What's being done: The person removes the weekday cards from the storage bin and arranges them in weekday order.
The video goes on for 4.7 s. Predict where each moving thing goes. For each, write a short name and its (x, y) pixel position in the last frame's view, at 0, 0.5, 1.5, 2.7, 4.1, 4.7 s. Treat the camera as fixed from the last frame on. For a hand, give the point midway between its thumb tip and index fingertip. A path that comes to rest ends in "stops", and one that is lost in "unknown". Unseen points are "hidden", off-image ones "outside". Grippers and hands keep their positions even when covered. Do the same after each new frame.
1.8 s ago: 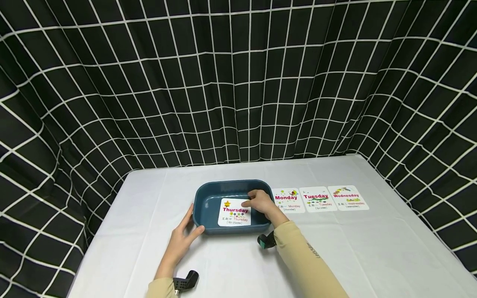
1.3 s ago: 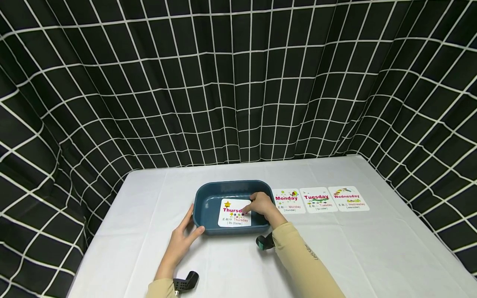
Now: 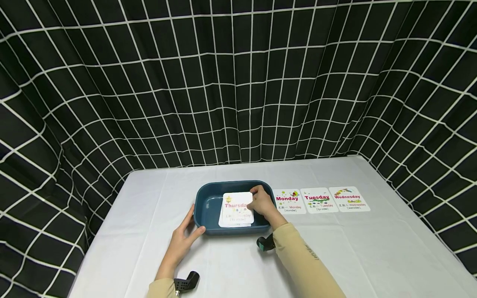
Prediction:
Thursday card: (238, 208) (238, 193) (301, 210) (297, 233) stops
right hand: (254, 199) (256, 187) (319, 203) (313, 223) (285, 192) (256, 182)

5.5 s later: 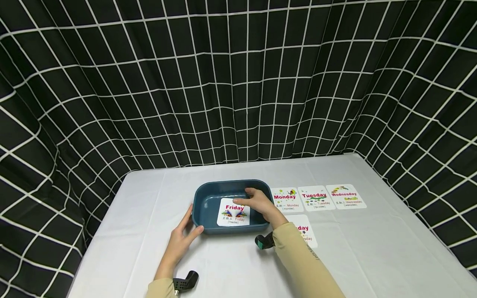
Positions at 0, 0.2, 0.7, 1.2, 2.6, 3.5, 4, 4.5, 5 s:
Friday card: (234, 212) (234, 212) (234, 212) (234, 212) (234, 205) (266, 194) (322, 216) (334, 228) (329, 229)
right hand: (245, 195) (246, 199) (247, 206) (249, 209) (248, 193) (283, 182) (336, 201) (349, 216) (345, 218)

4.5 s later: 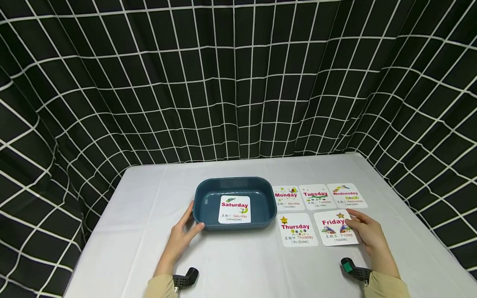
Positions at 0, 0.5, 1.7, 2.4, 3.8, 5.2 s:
right hand: (351, 215) (347, 217) (343, 221) (346, 222) (273, 178) (250, 196)

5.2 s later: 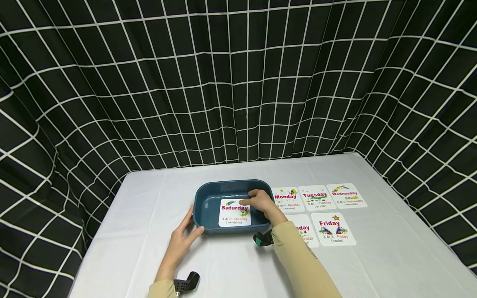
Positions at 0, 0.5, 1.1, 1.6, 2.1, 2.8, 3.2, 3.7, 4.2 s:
Saturday card: (235, 213) (235, 213) (234, 213) (236, 211) (237, 208) (232, 200) (237, 199) (253, 201) (280, 203)
right hand: (249, 198) (249, 204) (251, 208) (253, 205) (253, 199) (250, 191) (256, 190) (273, 191) (301, 196)

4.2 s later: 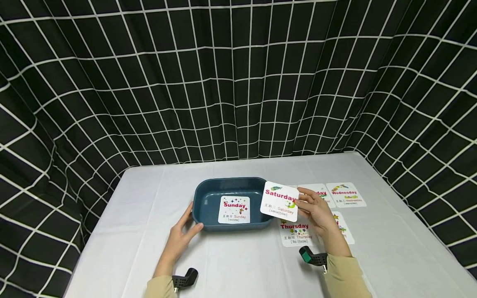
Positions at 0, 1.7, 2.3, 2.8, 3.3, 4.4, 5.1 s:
Saturday card: (280, 201) (368, 225) stops
right hand: (301, 195) (382, 216) (383, 215) (382, 216) (383, 216) (348, 188) (305, 183)

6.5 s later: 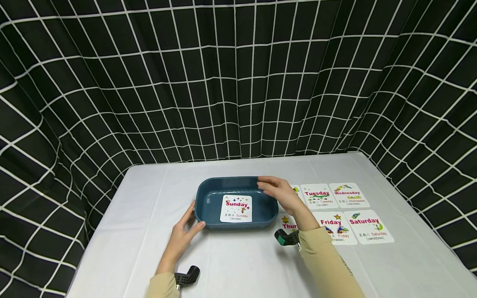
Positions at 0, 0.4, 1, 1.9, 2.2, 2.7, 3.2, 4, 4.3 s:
Sunday card: (236, 209) (236, 209) (236, 209) (236, 209) (237, 208) (236, 209) (236, 209) (237, 201) (237, 192)
right hand: (263, 181) (256, 185) (252, 188) (251, 196) (251, 199) (252, 203) (252, 205) (254, 192) (256, 184)

